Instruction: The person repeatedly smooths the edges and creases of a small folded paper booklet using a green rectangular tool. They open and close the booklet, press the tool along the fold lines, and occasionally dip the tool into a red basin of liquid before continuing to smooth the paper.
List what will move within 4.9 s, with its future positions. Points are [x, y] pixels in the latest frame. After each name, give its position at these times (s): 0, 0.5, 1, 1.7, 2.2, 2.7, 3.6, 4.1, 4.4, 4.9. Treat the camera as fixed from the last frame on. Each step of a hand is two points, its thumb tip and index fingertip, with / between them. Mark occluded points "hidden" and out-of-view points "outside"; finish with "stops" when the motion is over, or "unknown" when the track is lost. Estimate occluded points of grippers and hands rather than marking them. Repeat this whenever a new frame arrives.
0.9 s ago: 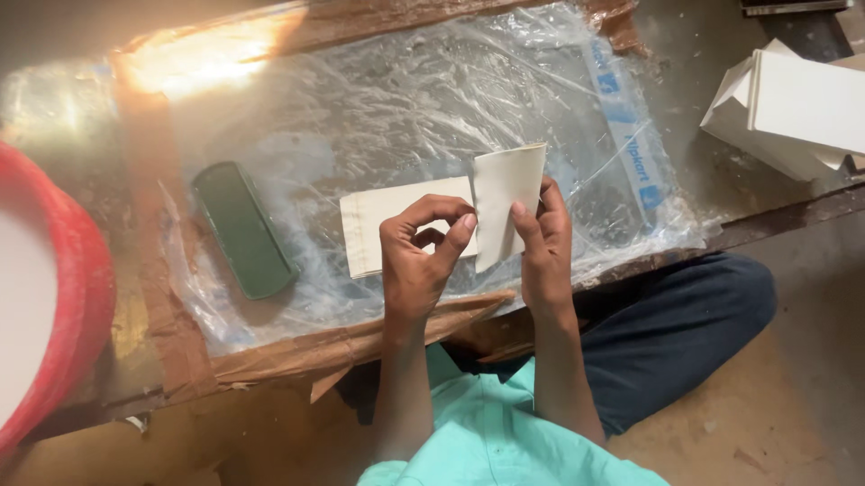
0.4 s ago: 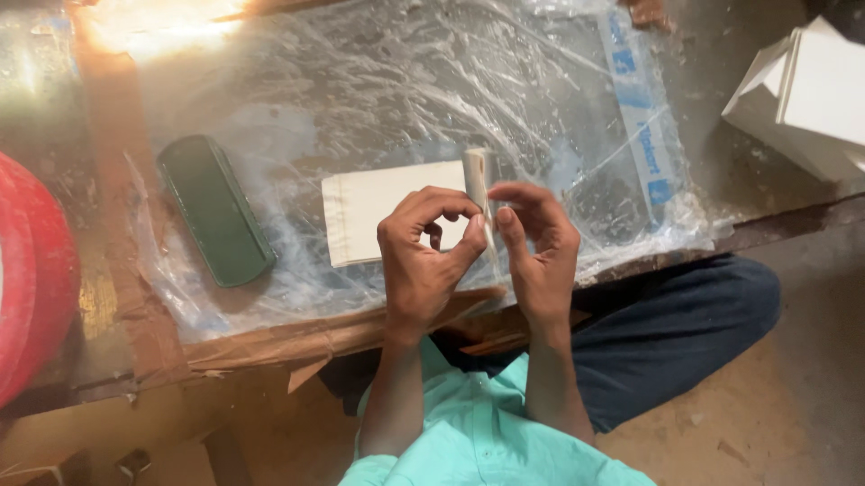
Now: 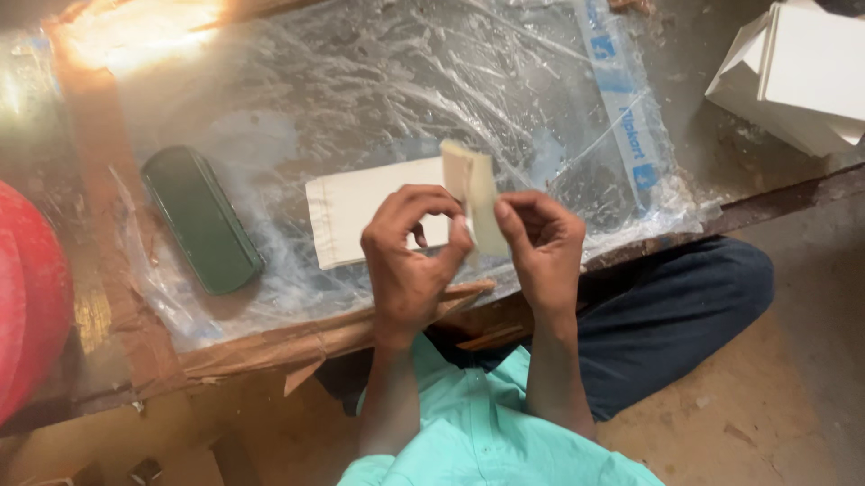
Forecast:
green rectangular tool: [203, 220] [203, 220] [203, 220] [203, 220] [203, 220] [344, 223] [325, 138] [228, 192] stops
creased white paper sheet: [476, 197] [507, 203] [527, 247] [402, 213] [395, 205] [403, 222] [398, 202] [401, 211] [404, 209] [378, 203]
left hand: [459, 217]/[454, 211] [479, 190]/[436, 139] [356, 132]/[296, 51] [351, 206]/[261, 171] [282, 201]/[171, 180] [382, 252]/[371, 183] [362, 183]/[318, 131] [381, 247]/[382, 220] [384, 252]/[396, 228] [191, 312]/[168, 294]
right hand: [500, 207]/[498, 201] [557, 195]/[549, 197] [578, 201]/[574, 174] [441, 208]/[467, 164] [439, 209]/[466, 159] [440, 238]/[460, 181] [411, 231]/[457, 168] [445, 214]/[458, 179] [456, 225]/[467, 190] [396, 226]/[375, 202]

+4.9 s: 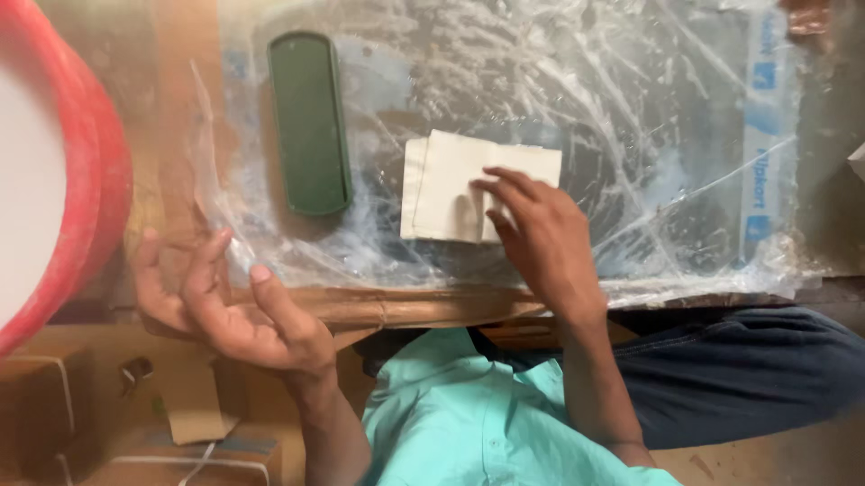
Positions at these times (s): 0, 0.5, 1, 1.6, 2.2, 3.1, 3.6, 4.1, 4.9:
green rectangular tool: [309, 123] [309, 123] [309, 123] [309, 123] [309, 123] [309, 123] [309, 123] [309, 123] [303, 104]
creased white paper sheet: [473, 186] [476, 191] [515, 187] [574, 216] [552, 203] [620, 222] [514, 235] [487, 201] [482, 189]
left hand: [263, 271]/[238, 242] [354, 240]/[351, 212] [459, 261]/[442, 221] [530, 285]/[536, 264] [504, 246]/[494, 214] [509, 85]/outside [480, 224]/[460, 212] [449, 186]/[389, 123] [337, 144]/[302, 86]
right hand: [483, 216]/[468, 183] [471, 200]/[527, 158] [529, 205]/[527, 178] [570, 265]/[552, 171] [569, 242]/[552, 200] [694, 241]/[679, 207] [566, 243]/[562, 238] [527, 220]/[540, 222] [518, 211]/[548, 178]

